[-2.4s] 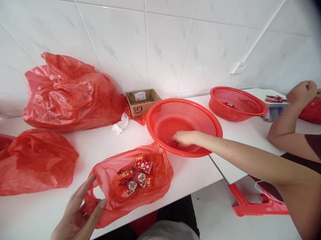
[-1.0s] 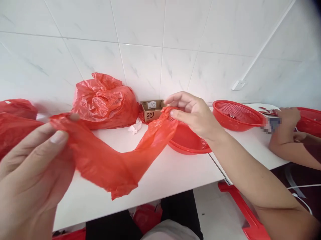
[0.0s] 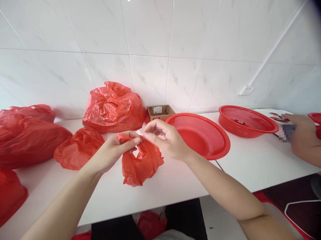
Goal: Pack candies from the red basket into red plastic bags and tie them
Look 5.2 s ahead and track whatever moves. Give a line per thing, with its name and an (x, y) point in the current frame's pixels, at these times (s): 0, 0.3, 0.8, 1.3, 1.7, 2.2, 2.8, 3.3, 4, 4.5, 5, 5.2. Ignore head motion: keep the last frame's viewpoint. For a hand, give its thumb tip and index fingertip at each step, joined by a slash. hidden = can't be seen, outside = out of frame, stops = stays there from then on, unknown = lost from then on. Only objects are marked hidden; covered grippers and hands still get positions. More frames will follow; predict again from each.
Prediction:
small red plastic bag: (141, 163) (143, 161) (136, 173) (138, 158) (137, 166) (140, 171) (143, 162) (136, 176) (140, 171) (141, 178) (141, 185) (134, 180)
left hand: (141, 139)/(138, 146) (129, 145)/(137, 143) (121, 153)/(132, 141) (121, 161)/(127, 161) (122, 157)/(130, 154) (136, 165)/(138, 159) (129, 189)/(133, 195) (121, 153)/(128, 150) (141, 176)/(141, 173) (138, 160)/(142, 160) (146, 167)/(141, 175) (137, 154)/(131, 169)
right hand: (146, 137)/(143, 134) (142, 139)/(135, 135) (135, 143)/(133, 146) (150, 123)/(150, 127) (145, 148)/(142, 151) (148, 153)/(148, 155) (149, 129)/(152, 134) (123, 152)/(129, 158) (139, 129)/(148, 137) (134, 134)/(140, 142) (127, 136)/(132, 142) (130, 143)/(131, 142)

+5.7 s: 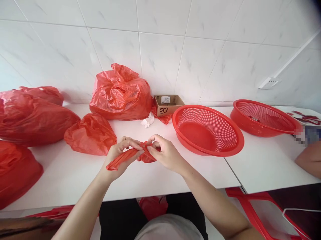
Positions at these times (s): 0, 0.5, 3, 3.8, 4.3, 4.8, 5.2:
small red plastic bag: (144, 153) (147, 170) hidden hidden hidden hidden hidden
red plastic basket: (265, 118) (265, 118) (265, 118) (265, 118) (281, 111) (279, 93) (205, 132)
left hand: (143, 152)/(141, 151) (140, 147)/(132, 144) unknown
right hand: (148, 148)/(147, 145) (145, 155)/(145, 154) (156, 179)/(155, 181) (251, 127)/(260, 119) (264, 121)/(266, 120) (267, 126)/(256, 121) (209, 152)/(198, 150)

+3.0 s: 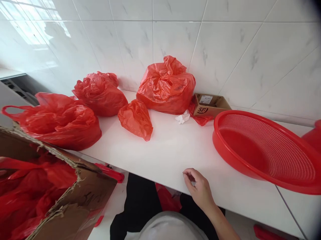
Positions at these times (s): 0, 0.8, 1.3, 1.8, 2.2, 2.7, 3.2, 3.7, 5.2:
small red plastic bag: (136, 120) (136, 120) (136, 120) (136, 120) (136, 120) (154, 146) (169, 149) (170, 142) (195, 167)
red plastic basket: (314, 135) (314, 135) outside outside (265, 147) (254, 141) stops
red wrapped candies: hidden hidden hidden hidden hidden hidden hidden (253, 153) (249, 130)
right hand: (185, 175)/(183, 176) outside outside outside (263, 174)/(244, 165) (174, 157)/(173, 145) (199, 151)/(193, 140) (209, 152)/(207, 150) (238, 136)/(231, 133)

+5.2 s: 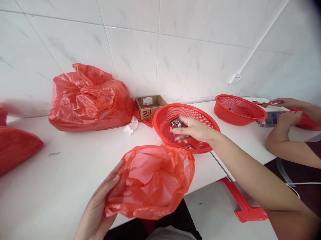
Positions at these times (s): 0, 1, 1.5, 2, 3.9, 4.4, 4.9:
small red plastic bag: (151, 181) hidden hidden (151, 185) (148, 190) (148, 190) (138, 199)
red wrapped candies: (177, 125) (156, 171) (156, 171) (156, 171) (156, 171) (156, 171) hidden
red wrapped candies: hidden (182, 142) (172, 138) (154, 169) (147, 185) stops
red wrapped candies: hidden (179, 125) (179, 125) (179, 125) (198, 135) (165, 154) hidden
right hand: (171, 134)/(168, 131) (184, 148)/(183, 144) (175, 142)/(171, 142) (154, 166)/(150, 153) (192, 135)/(192, 133) (170, 154)/(169, 146) (168, 183)/(163, 178)

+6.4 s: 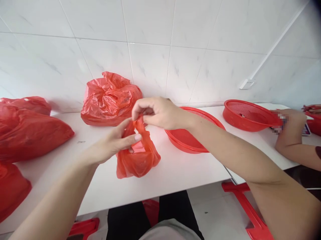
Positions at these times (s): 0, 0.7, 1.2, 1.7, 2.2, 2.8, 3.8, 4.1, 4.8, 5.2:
small red plastic bag: (137, 153) (146, 152) (151, 151) (145, 152) (149, 154) (149, 154) (148, 165) (152, 159) (153, 156) (153, 169)
red plastic basket: (195, 130) (194, 134) (198, 120) stops
right hand: (147, 120)/(137, 123) (188, 166)/(182, 157) (164, 131)/(158, 121) (150, 132)/(143, 126) (149, 136)/(146, 138) (156, 126)/(155, 129) (144, 130)/(144, 129) (152, 132)/(155, 132) (153, 154)/(152, 140) (152, 154)/(148, 150)

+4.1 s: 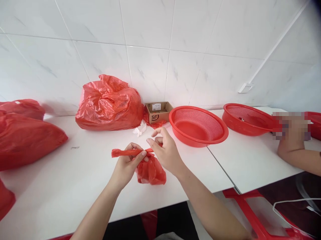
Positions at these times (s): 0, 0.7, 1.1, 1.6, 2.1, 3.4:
small red plastic bag: (149, 169) (150, 166) (150, 181) (151, 172) (147, 176) (138, 183)
left hand: (146, 150)/(144, 152) (150, 161)/(147, 160) (147, 162)/(135, 160) (148, 164)/(143, 164) (144, 164)/(139, 164) (136, 158)/(135, 161)
right hand: (149, 140)/(152, 140) (151, 163)/(150, 147) (150, 164)/(145, 159) (150, 174)/(147, 168) (153, 173)/(147, 174) (148, 167)/(143, 161)

